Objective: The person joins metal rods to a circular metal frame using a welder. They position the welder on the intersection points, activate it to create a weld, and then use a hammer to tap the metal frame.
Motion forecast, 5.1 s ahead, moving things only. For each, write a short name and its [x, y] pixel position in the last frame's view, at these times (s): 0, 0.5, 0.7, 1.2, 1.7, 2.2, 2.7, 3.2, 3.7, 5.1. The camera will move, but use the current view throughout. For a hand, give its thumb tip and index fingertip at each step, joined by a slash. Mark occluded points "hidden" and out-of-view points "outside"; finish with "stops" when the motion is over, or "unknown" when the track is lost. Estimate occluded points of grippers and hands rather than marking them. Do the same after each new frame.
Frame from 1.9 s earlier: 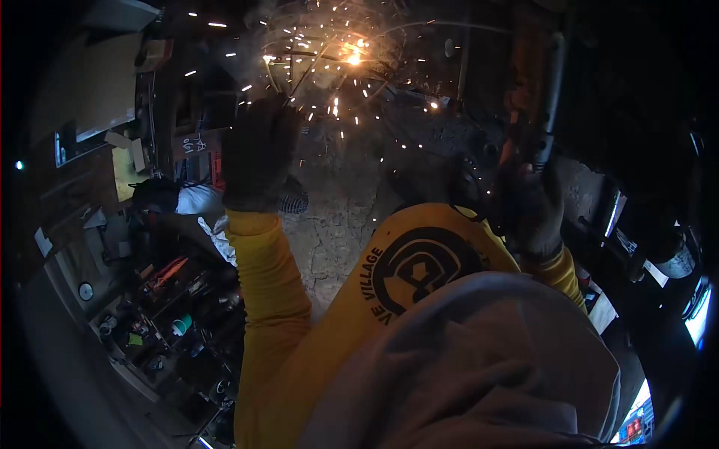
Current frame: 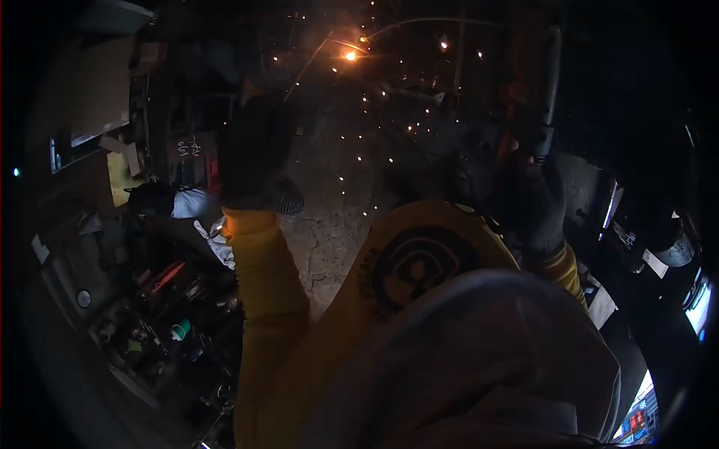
grey welding electrode holder: [549, 99] [528, 93] [526, 94] [521, 96] [550, 98] [524, 97] [522, 96] [553, 101] [528, 101] [591, 136]
thin metal rod: [306, 70] [305, 65] [306, 65] [298, 81] [305, 68] [306, 67] [305, 67] [304, 66] [304, 66] [337, 107]
left hand: [285, 110]/[280, 100] [291, 108]/[278, 96] [292, 108]/[280, 96] [286, 109]/[279, 107] [281, 113]/[281, 103] [293, 108]/[281, 97] [268, 118]/[257, 103] [283, 112]/[279, 90] [291, 109]/[285, 103] [318, 160]/[311, 148]
right hand: [531, 157]/[508, 142] [512, 151]/[501, 142] [510, 149]/[502, 144] [507, 153]/[500, 130] [531, 156]/[507, 143] [510, 151]/[499, 142] [511, 152]/[499, 132] [529, 159]/[505, 144] [509, 161]/[500, 142] [549, 175]/[540, 161]

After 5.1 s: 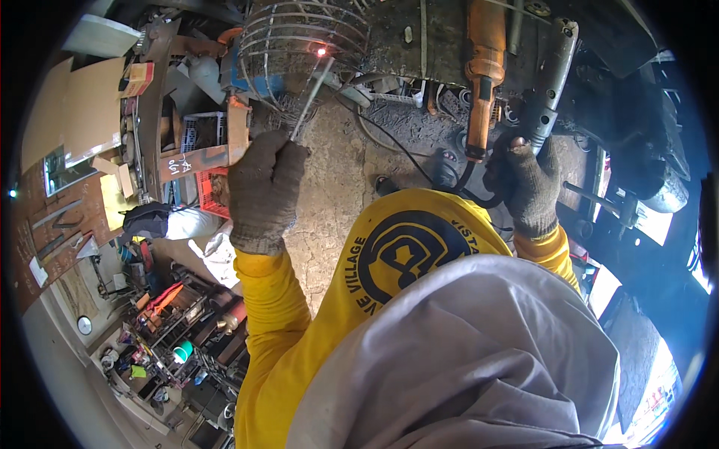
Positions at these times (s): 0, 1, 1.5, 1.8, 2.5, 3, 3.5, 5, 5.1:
grey welding electrode holder: [552, 90] [688, 242] [649, 219] [646, 208] [626, 209] stops
thin metal rod: [311, 100] [324, 131] [317, 138] [309, 143] [307, 150] [306, 134] [266, 102] [263, 70] [262, 70]
metal-handled hammer: [517, 22] [517, 22] [517, 22] [517, 22] [517, 22] outside [535, 15] [417, 82] [391, 94]
left hand: [297, 150]/[291, 140] [304, 167]/[305, 160] [295, 173]/[295, 165] [290, 176]/[291, 168] [289, 178]/[290, 172] [288, 171]/[288, 158] [254, 137]/[257, 135] [267, 107]/[266, 97] [267, 106]/[265, 97]
right hand: [518, 134]/[510, 126] [682, 221]/[687, 230] [644, 198]/[661, 235] [627, 190]/[652, 227] [539, 65]/[552, 61] [519, 17]/[533, 29] [513, 61]/[528, 47] [409, 147]/[423, 123] [396, 154]/[409, 130]

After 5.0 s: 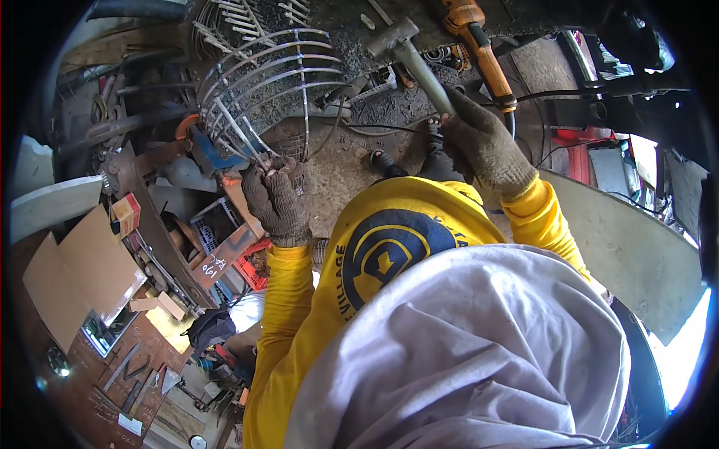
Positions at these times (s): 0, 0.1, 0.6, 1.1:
metal-handled hammer: [413, 63] [394, 88] [388, 85] [402, 75]
right hand: [442, 131]/[435, 101] [434, 144]/[427, 114] [428, 148]/[421, 124] [434, 142]/[428, 117]

